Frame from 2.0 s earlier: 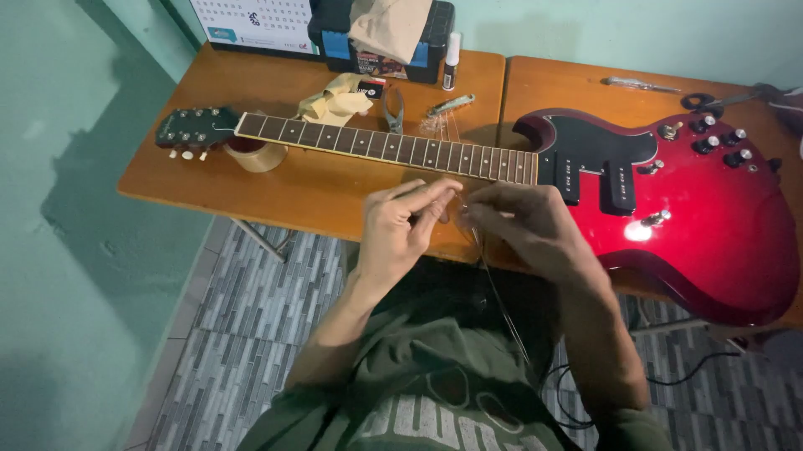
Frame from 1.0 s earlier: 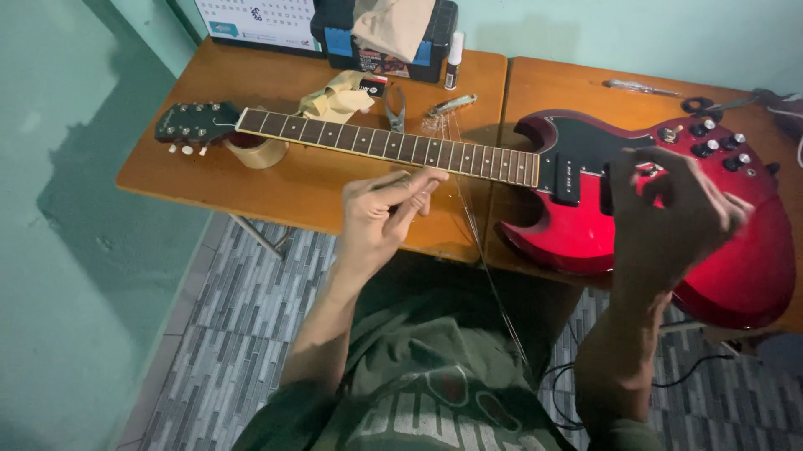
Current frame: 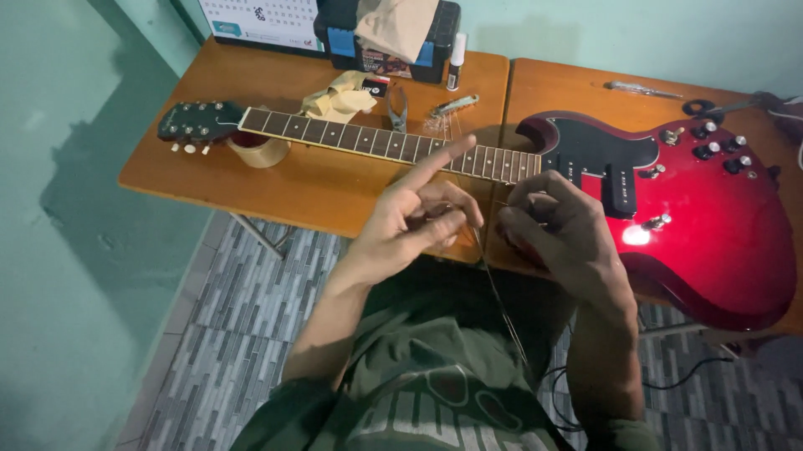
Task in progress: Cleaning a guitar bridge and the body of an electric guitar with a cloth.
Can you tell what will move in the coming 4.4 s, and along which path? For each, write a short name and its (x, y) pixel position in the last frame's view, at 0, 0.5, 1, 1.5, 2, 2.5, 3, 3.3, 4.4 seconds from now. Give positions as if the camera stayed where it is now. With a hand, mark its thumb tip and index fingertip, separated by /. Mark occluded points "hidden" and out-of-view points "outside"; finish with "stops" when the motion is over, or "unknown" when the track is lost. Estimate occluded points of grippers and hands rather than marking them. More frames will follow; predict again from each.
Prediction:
single loose guitar string: (483, 207) (478, 186) (458, 190) (466, 191) (475, 195) (475, 196) (471, 200) (471, 210) (468, 189)
left hand: (465, 219)/(470, 140) (424, 183)/(449, 155) (433, 194)/(446, 151) (440, 200)/(452, 139) (444, 203)/(459, 154) (449, 201)/(458, 169) (446, 208)/(453, 156) (462, 219)/(464, 170) (442, 195)/(445, 188)
right hand: (505, 221)/(503, 201) (598, 177)/(589, 152) (540, 218)/(531, 155) (557, 243)/(575, 233) (503, 203)/(500, 210) (500, 194)/(487, 199) (513, 194)/(502, 188) (476, 204)/(476, 204) (486, 207)/(489, 195)

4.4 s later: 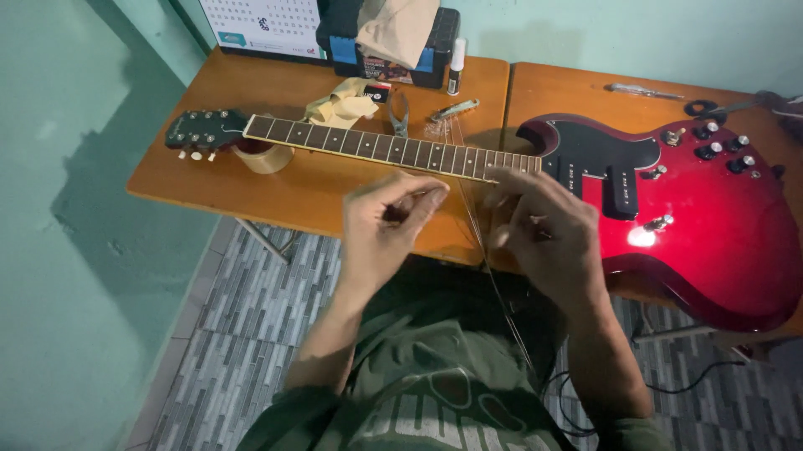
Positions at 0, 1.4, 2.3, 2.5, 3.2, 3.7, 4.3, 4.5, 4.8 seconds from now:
single loose guitar string: (467, 190) (383, 218) (444, 276) (449, 261) (473, 242) (475, 244) (473, 244) (469, 241) (477, 238)
left hand: (441, 197)/(444, 190) (298, 167)/(300, 157) (362, 229)/(361, 224) (429, 218)/(426, 210) (463, 242)/(471, 233) (468, 241)/(473, 238) (470, 250)/(469, 250) (472, 247)/(469, 244) (476, 245)/(475, 235)
right hand: (485, 208)/(488, 196) (476, 248)/(453, 247) (581, 197)/(554, 207) (483, 235)/(465, 231) (474, 230)/(483, 202) (488, 221)/(486, 215) (488, 233)/(478, 224) (484, 244)/(467, 238) (497, 215)/(475, 218)

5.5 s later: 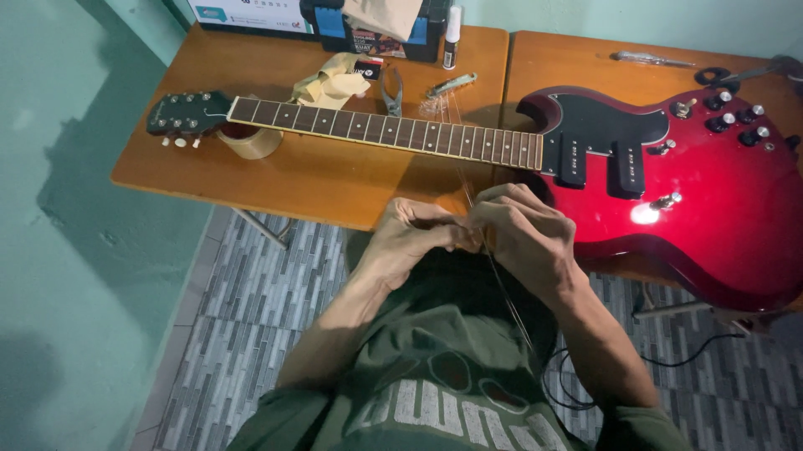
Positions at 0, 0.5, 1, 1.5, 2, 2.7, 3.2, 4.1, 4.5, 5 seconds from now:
single loose guitar string: (472, 231) (466, 243) (408, 245) (445, 242) (445, 236) (390, 227) (427, 240) (436, 242) (444, 238) (444, 236)
left hand: (470, 235)/(470, 231) (463, 233)/(464, 232) (285, 156)/(269, 148) (185, 195)/(173, 200) (427, 227)/(426, 249) (262, 212)/(275, 232) (412, 227)/(427, 244) (414, 226)/(425, 200) (441, 244)/(438, 238) (433, 236)/(435, 235)
right hand: (486, 209)/(465, 224) (493, 214)/(466, 213) (484, 248)/(472, 267) (517, 210)/(505, 219) (454, 218)/(453, 217) (503, 223)/(497, 232) (439, 247)/(433, 247) (452, 233)/(452, 227) (450, 231)/(453, 231) (450, 233)/(449, 208)

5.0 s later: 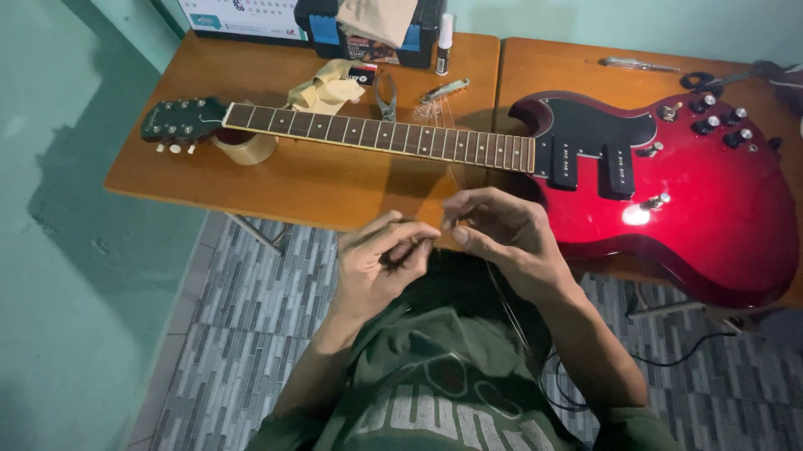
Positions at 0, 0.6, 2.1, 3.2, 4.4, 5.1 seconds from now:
chrome guitar bridge with strings attached: (447, 90) (447, 90) (447, 90) (447, 90) (392, 157) (400, 185)
single loose guitar string: (442, 238) (438, 248) (431, 226) (432, 219) (392, 229) (386, 226)
left hand: (431, 238)/(433, 237) (429, 236)/(431, 240) (420, 226)/(426, 226) (428, 233)/(430, 215) (388, 222)/(394, 225) (385, 219)/(391, 220)
right hand: (447, 235)/(446, 210) (445, 228)/(439, 224) (439, 233)/(435, 228) (443, 224)/(437, 220) (454, 239)/(444, 222) (419, 214)/(404, 214)

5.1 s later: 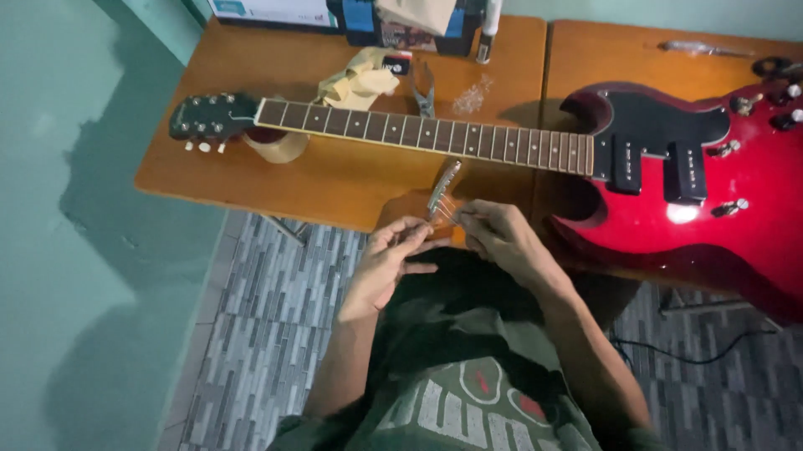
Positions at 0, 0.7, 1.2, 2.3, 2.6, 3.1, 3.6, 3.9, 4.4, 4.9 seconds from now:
chrome guitar bridge with strings attached: (443, 188) (517, 227) (605, 257) (588, 278) (590, 267) (606, 255) (590, 274) (587, 280) (583, 280) (586, 271)
single loose guitar string: (429, 232) (505, 282) (525, 247) (570, 241) (566, 236) (560, 251) (583, 246) (583, 259) stops
left hand: (429, 225)/(433, 226) (498, 277)/(500, 275) (509, 235)/(512, 236) (547, 253)/(558, 247) (540, 241)/(549, 237) (570, 249)/(563, 243) (578, 248)/(578, 254) (583, 253)/(583, 259) (582, 260)/(580, 259) (581, 260)/(579, 238)
right hand: (464, 220)/(447, 218) (533, 219)/(519, 217) (602, 242)/(583, 248) (586, 253)/(554, 266) (599, 230)/(554, 248) (555, 259)/(553, 247) (647, 235)/(554, 281) (636, 236)/(540, 277) (624, 233)/(545, 286) (630, 237)/(541, 286)

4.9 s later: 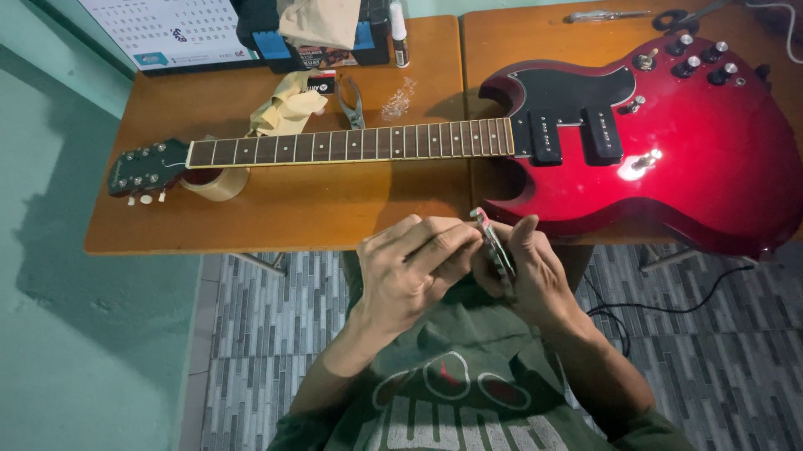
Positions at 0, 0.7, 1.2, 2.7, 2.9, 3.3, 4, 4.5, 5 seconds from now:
chrome guitar bridge with strings attached: (494, 248) (484, 240) (459, 255) (459, 267) (460, 273) (465, 277) (453, 273) stops
single loose guitar string: (482, 237) (473, 244) (452, 257) (467, 252) (466, 257) (471, 253) (521, 231) (530, 247) (538, 263)
left hand: (476, 239)/(476, 218) (449, 229)/(468, 242) (462, 262)/(444, 251) (461, 278)/(458, 260) (463, 282)/(459, 268) (470, 284)/(463, 267) (450, 256)/(446, 256) (449, 248)/(448, 248) (460, 251)/(461, 248)
right hand: (530, 207)/(472, 270) (493, 227)/(478, 190) (465, 279)/(497, 190) (471, 267)/(460, 258) (473, 268)/(465, 269) (470, 274)/(470, 263) (666, 212)/(658, 207) unknown

